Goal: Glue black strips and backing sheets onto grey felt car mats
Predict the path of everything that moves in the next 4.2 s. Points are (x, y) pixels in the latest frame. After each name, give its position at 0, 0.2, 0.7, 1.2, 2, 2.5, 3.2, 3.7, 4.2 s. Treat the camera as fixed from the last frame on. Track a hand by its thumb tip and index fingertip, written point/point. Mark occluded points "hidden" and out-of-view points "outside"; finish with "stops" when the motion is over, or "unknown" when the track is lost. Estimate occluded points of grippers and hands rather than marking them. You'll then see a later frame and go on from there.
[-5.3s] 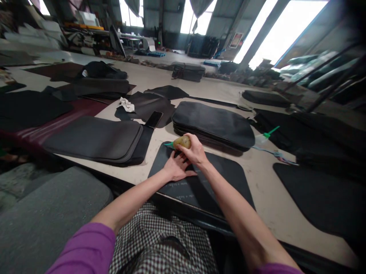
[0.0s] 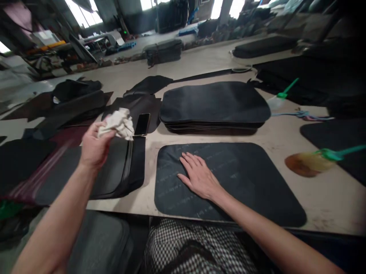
white rag: (118, 123) (162, 145) (166, 153) (145, 143) (109, 126) (109, 130) (108, 135) stops
left hand: (114, 130)/(107, 127) (159, 153)/(160, 146) (160, 160)/(171, 157) unknown

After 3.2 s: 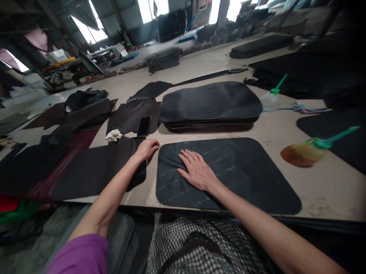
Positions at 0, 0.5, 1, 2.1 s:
left hand: (159, 148)/(159, 147) (159, 148)/(159, 146) (158, 149)/(158, 145) (186, 183)/(179, 160)

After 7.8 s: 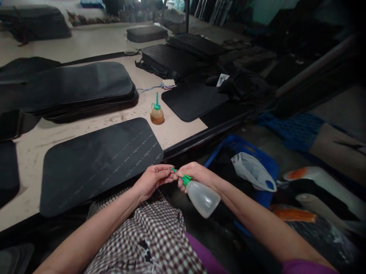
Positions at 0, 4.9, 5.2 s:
clear squeeze bottle with green nozzle: (202, 197) (152, 92) (152, 92)
left hand: (173, 171)/(175, 169) outside (14, 169)/(19, 155)
right hand: (177, 173)/(176, 178) (64, 177)/(51, 166) (70, 179)/(61, 168)

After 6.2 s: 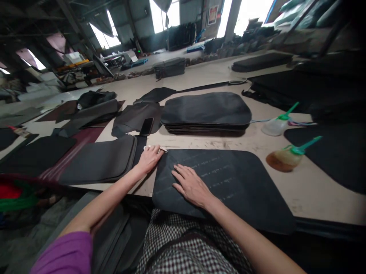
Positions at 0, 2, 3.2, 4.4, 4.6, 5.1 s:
black mat with printed backing: (218, 185) (205, 183) (205, 106) (206, 110) stops
white rag: (157, 148) (121, 130) stops
left hand: (160, 156)/(166, 153) (173, 157)/(167, 151) (165, 101)/(162, 100) (128, 163)/(122, 158) (126, 161)/(122, 157) (122, 159)/(120, 157)
right hand: (175, 184)/(172, 173) (248, 157)/(253, 155) unknown

